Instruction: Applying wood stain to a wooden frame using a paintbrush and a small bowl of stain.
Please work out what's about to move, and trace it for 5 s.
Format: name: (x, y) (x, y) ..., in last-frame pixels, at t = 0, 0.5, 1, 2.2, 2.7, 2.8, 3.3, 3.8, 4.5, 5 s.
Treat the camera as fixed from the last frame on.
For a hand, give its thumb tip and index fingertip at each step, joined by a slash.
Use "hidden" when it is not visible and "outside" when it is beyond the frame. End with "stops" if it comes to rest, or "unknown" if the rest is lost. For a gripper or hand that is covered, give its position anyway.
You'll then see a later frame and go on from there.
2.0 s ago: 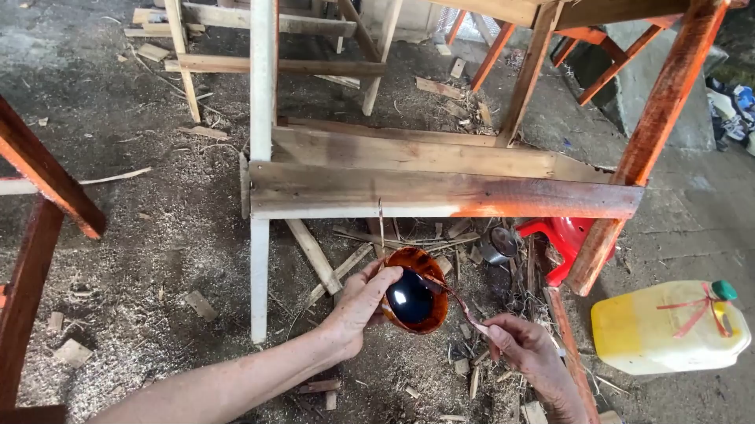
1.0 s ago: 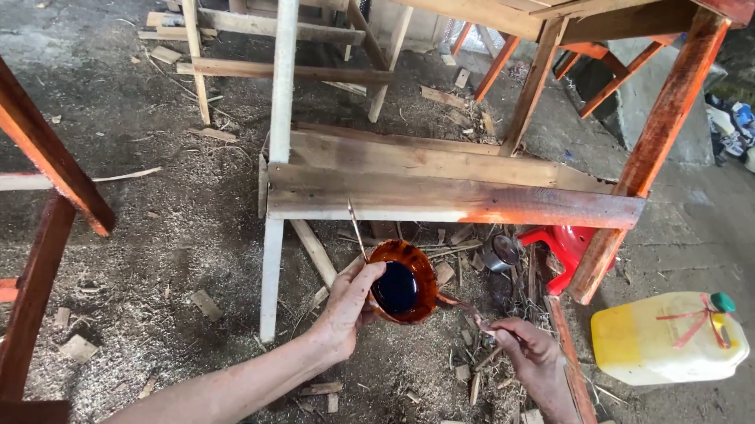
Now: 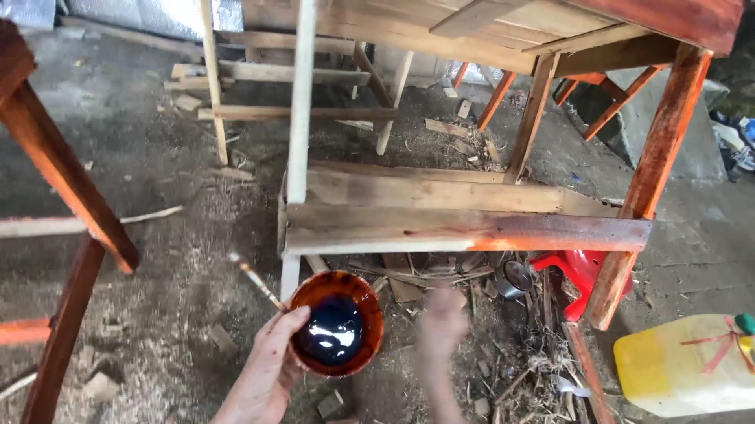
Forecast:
small bowl of stain: (334, 324) (322, 314) (324, 317) (359, 315) (372, 324) (371, 321) (382, 321) (381, 325) (369, 329) (268, 333)
stain-soaked brush: (444, 276) (461, 267) (442, 272) (430, 325) (414, 344) (421, 338) (458, 331) (479, 337) (480, 289) (472, 271)
spare brush with white handle tip: (260, 284) (243, 273) (247, 272) (309, 264) (340, 268) (329, 271) (335, 263) (337, 266) (319, 279) (172, 296)
left hand: (307, 312)/(313, 301) (297, 301)/(299, 302) (295, 296)/(311, 289) (340, 301)/(339, 281) (358, 308)/(334, 275) (354, 304)/(339, 279) (362, 306)/(359, 289) (361, 311)/(353, 291) (345, 316)/(345, 290) (235, 321)/(244, 322)
right hand: (431, 296)/(429, 284) (453, 290)/(438, 281) (458, 306)/(452, 305) (462, 356)/(463, 361) (449, 370)/(452, 374) (457, 369)/(458, 373) (508, 356)/(514, 353) (534, 354)/(533, 348) (514, 334)/(511, 329) (439, 297)/(426, 291)

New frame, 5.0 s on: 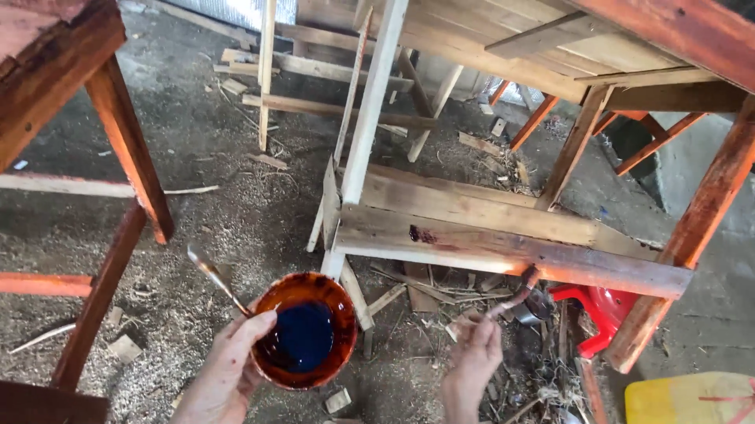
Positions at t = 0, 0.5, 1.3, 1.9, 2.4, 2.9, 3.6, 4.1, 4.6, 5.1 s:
small bowl of stain: (303, 332) (299, 326) (322, 337) (330, 333) (340, 329) (332, 337) (334, 345) (337, 354) stops
stain-soaked brush: (510, 300) (371, 284) (367, 278) (494, 302) (432, 287) (423, 257) (377, 266) (404, 278) (525, 292) (508, 288)
spare brush with white handle tip: (219, 283) (207, 278) (246, 273) (264, 272) (282, 270) (278, 265) (286, 267) stops
left hand: (275, 316)/(281, 317) (263, 303)/(262, 309) (297, 312)/(307, 305) (304, 311)/(305, 312) (320, 312)/(327, 300) (315, 315)/(323, 292) (315, 317)/(326, 289) (319, 322)/(331, 287) (319, 321)/(328, 287) (321, 320)/(325, 285)
right hand: (472, 321)/(459, 313) (419, 320)/(410, 297) (395, 313)/(382, 303) (464, 322)/(454, 321) (431, 324)/(420, 320) (411, 295)/(400, 286) (396, 305)/(389, 305) (420, 305)/(409, 300) (507, 316)/(498, 329) (496, 314)/(478, 312)

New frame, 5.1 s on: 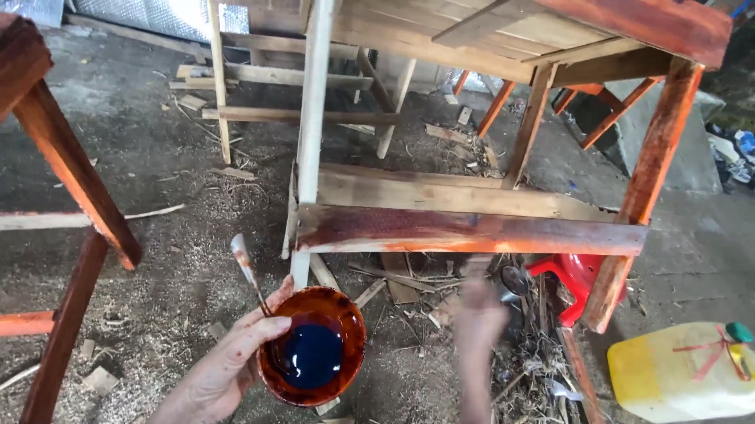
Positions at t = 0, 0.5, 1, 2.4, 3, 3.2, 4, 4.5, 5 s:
stain-soaked brush: (477, 266) (388, 272) (383, 278) (494, 247) (393, 275) (357, 274) (396, 269) (352, 269) (428, 267)
spare brush with white handle tip: (250, 274) (244, 272) (236, 272) (251, 273) (249, 274) (249, 273) (261, 269) (255, 267) (238, 264)
right hand: (467, 292)/(451, 293) (405, 308)/(400, 309) (396, 303)/(384, 306) (479, 276)/(471, 290) (386, 301)/(381, 297) (349, 303)/(349, 293) (383, 303)/(379, 297) (364, 305)/(364, 300) (430, 296)/(427, 301)

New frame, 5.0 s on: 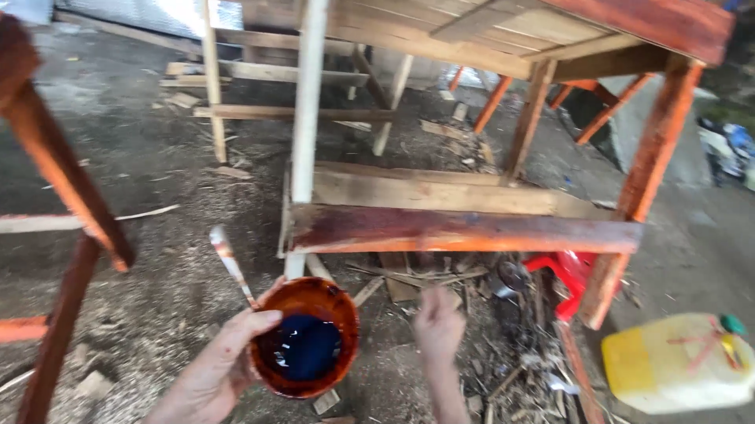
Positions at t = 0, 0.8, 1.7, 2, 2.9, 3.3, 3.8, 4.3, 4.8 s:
small bowl of stain: (303, 338) (337, 337) (425, 329) (429, 319) (438, 298) (413, 336) (379, 335) (380, 337) (370, 344)
stain-soaked brush: (426, 265) (500, 250) (474, 244) (440, 244) (515, 247) (421, 270) (494, 261) (459, 296) (419, 327)
spare brush with white handle tip: (234, 267) (278, 255) (390, 245) (385, 235) (378, 220) (361, 258) (317, 265) (325, 265) (324, 267)
left hand: (279, 316)/(288, 282) (317, 310)/(324, 274) (408, 295)/(406, 280) (414, 290)/(413, 276) (418, 273)/(414, 280) (392, 306)/(397, 313) (356, 310)/(363, 297) (356, 313)/(348, 289) (351, 321)/(328, 298)
right hand: (428, 294)/(426, 299) (502, 282)/(493, 293) (470, 287)/(470, 278) (458, 284)/(442, 289) (510, 277)/(498, 286) (439, 312)/(432, 306) (467, 294)/(455, 305) (481, 328)/(476, 329) (452, 343)/(449, 330)

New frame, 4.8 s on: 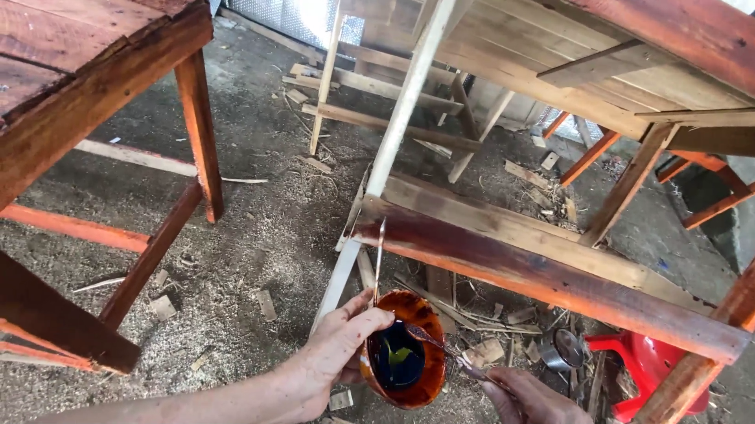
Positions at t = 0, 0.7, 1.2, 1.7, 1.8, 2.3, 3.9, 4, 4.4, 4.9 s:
small bowl of stain: (402, 350) (406, 357) (402, 356) (375, 333) (367, 333) (356, 352) (357, 351) (353, 352) (358, 350) (356, 338)
stain-soaked brush: (453, 356) (472, 364) (483, 362) (467, 316) (458, 282) (427, 227) (400, 263) (402, 278) (436, 291) (460, 286)
spare brush with white handle tip: (380, 261) (385, 267) (380, 264) (340, 249) (333, 246) (329, 263) (322, 268) (320, 268) (327, 266) (329, 262)
left hand: (392, 319)/(374, 293) (396, 326)/(375, 304) (390, 323)/(390, 309) (356, 308)/(362, 296) (348, 310)/(355, 298) (334, 321)/(327, 293) (333, 321)/(333, 287) (331, 324)/(326, 293) (335, 322)/(327, 296) (341, 313)/(318, 276)
right hand: (485, 385)/(485, 371) (513, 387)/(498, 419) (525, 381)/(525, 369) (485, 350)/(468, 354) (482, 325)/(469, 328) (447, 257)/(438, 266) (419, 289)/(420, 292) (446, 286)/(445, 300) (435, 316)/(429, 307) (450, 319)/(446, 314)

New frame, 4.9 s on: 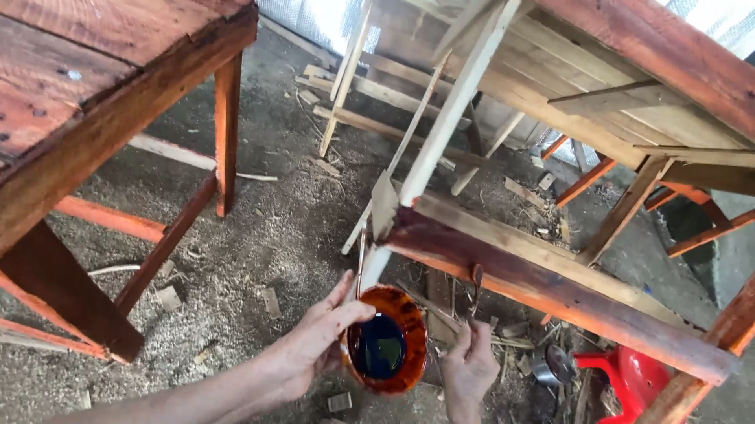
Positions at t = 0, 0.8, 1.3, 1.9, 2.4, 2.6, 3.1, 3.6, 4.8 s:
small bowl of stain: (383, 340) (393, 341) (394, 347) (400, 350) (399, 345) (402, 344) (403, 350) (392, 339) (393, 338)
stain-soaked brush: (474, 297) (521, 333) (567, 340) (520, 318) (458, 303) (516, 330) (496, 318) (423, 273) (418, 231)
spare brush with white handle tip: (360, 265) (371, 261) (373, 265) (378, 271) (374, 265) (378, 266) (381, 273) (365, 261) (370, 258)
left hand: (375, 316)/(345, 278) (394, 314)/(356, 279) (394, 315)/(363, 282) (396, 321)/(360, 278) (397, 316)/(362, 280) (401, 319)/(364, 278) (399, 319)/(364, 277) (381, 313)/(361, 275) (378, 315)/(356, 277)
right hand: (463, 328)/(459, 323) (503, 348)/(503, 339) (550, 357)/(548, 352) (508, 333)/(497, 333) (461, 337)/(461, 323) (493, 344)/(496, 334) (487, 328)/(478, 336) (429, 323)/(423, 306) (445, 256)/(456, 261)

